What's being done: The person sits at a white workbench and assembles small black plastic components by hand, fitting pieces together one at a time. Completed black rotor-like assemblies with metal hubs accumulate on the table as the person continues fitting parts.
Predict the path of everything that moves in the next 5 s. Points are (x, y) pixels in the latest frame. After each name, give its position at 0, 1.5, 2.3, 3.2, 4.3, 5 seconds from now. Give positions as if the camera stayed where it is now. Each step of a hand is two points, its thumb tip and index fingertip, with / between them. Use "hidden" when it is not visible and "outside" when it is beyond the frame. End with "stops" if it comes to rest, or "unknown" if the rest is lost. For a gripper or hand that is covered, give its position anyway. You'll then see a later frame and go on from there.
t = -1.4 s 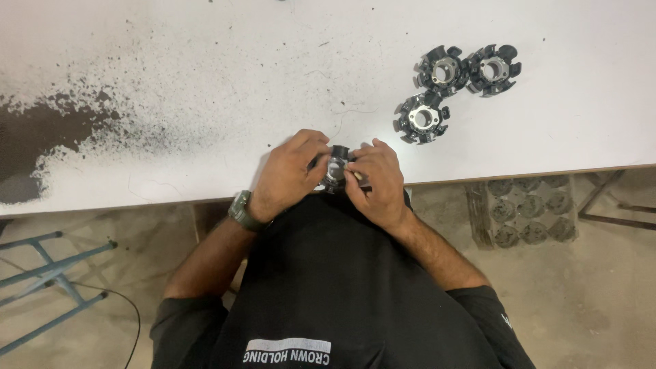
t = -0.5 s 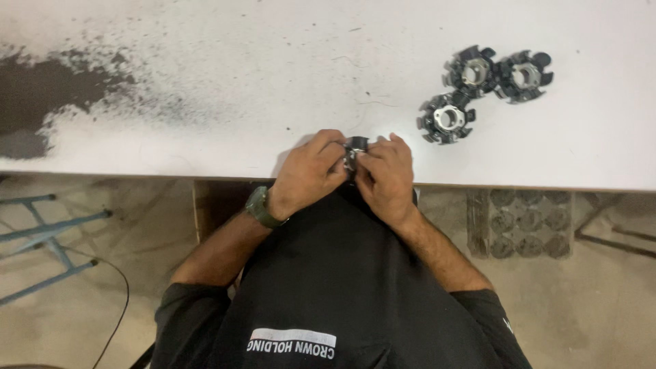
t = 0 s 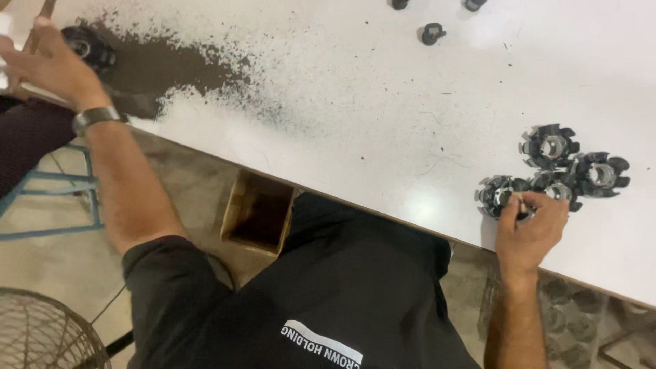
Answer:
black rotor with metal hub: (555, 193) (585, 192) stops
black rotor with metal hub: (79, 46) (383, 172) (403, 197) (406, 200) stops
small blade with taped handle: (523, 206) (466, 212) (426, 207) (422, 216) (433, 218) (429, 215)
left hand: outside (385, 203)/(398, 134) (384, 213)/(383, 204) (405, 205)/(405, 200) (405, 199)/(406, 183) (405, 192)/(406, 187)
right hand: (514, 201)/(524, 200) (460, 214)/(472, 211) (419, 204)/(430, 198) (416, 213)/(424, 207) (426, 212)/(435, 208) (421, 209)/(429, 203)

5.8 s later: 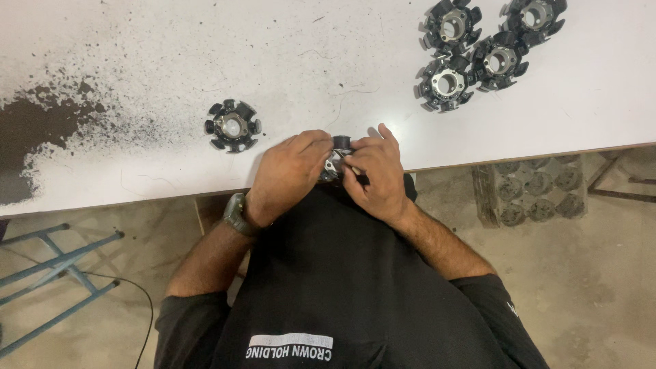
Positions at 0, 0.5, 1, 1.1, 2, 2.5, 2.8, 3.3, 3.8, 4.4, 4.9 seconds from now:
black rotor with metal hub: (335, 160) (337, 159) (372, 99) (384, 79) (391, 70) stops
black rotor with metal hub: (233, 126) (233, 126) (233, 123) (240, 122) (302, 151) (301, 151) (302, 150) (300, 152) (300, 150) (304, 153) (308, 156)
small blade with taped handle: (355, 169) (352, 172) (381, 110) (377, 112) (320, 158) (315, 158) (317, 161) (318, 159) (323, 151) (321, 146) (321, 162)
left hand: (326, 154)/(329, 144) (325, 161)/(323, 154) (273, 135)/(218, 94) (275, 137)/(220, 84) (301, 152)/(298, 146) (305, 149)/(299, 148) (304, 152)/(297, 154) (295, 151)/(284, 148) (293, 143)/(288, 131) (297, 152)/(298, 139) (294, 154)/(293, 146)
right hand: (346, 166)/(350, 161) (345, 167)/(348, 161) (374, 112)/(379, 107) (375, 113)/(381, 107) (322, 155)/(319, 146) (318, 156)/(318, 147) (320, 159)/(320, 150) (325, 153)/(323, 145) (323, 145)/(323, 139) (323, 146)/(323, 138) (321, 160)/(320, 152)

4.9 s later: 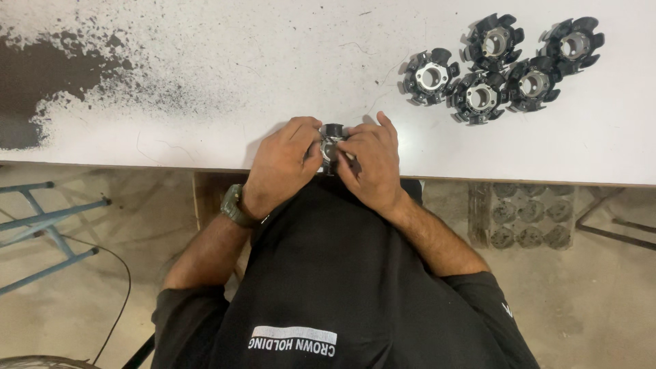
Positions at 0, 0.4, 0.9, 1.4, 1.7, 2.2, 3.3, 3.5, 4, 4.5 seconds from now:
black rotor with metal hub: (533, 83) (533, 83) (533, 83) (533, 83) (533, 83) (537, 104) outside stops
black rotor with metal hub: (479, 97) (479, 97) (479, 97) (482, 96) (546, 99) (556, 103) outside outside outside hidden
black rotor with metal hub: (492, 42) (492, 42) (492, 42) (492, 42) (492, 42) (500, 43) outside stops
black rotor with metal hub: (429, 77) (429, 77) (429, 77) (434, 82) (436, 73) (510, 41) outside stops
black rotor with metal hub: (330, 149) (327, 150) (330, 146) (433, 65) (445, 65) (520, 36) outside stops
small blade with taped handle: (347, 157) (365, 150) (389, 140) (399, 143) (399, 143) (399, 143) (399, 143) (389, 140) (394, 122) (406, 123)
black rotor with metal hub: hidden hidden hidden hidden hidden hidden (212, 13) (212, 13) (212, 13) (261, 99)
stack of black rotors: hidden hidden hidden hidden hidden hidden (217, 30) (217, 30) (217, 30) (272, 111)
left hand: (316, 145)/(316, 137) (312, 149)/(312, 144) (324, 154)/(301, 109) (436, 111)/(449, 39) (445, 107)/(481, 32) (508, 81)/outside (565, 42)/outside (387, 108)/(407, 71) outside (288, 129)/(277, 43)
right hand: (340, 155)/(342, 147) (335, 154)/(338, 148) (377, 145)/(383, 137) (449, 124)/(472, 106) (490, 114)/(516, 101) (498, 109)/(535, 94) (539, 121)/(560, 111) (393, 144)/(402, 125) (397, 120)/(407, 116) (404, 125)/(411, 123)

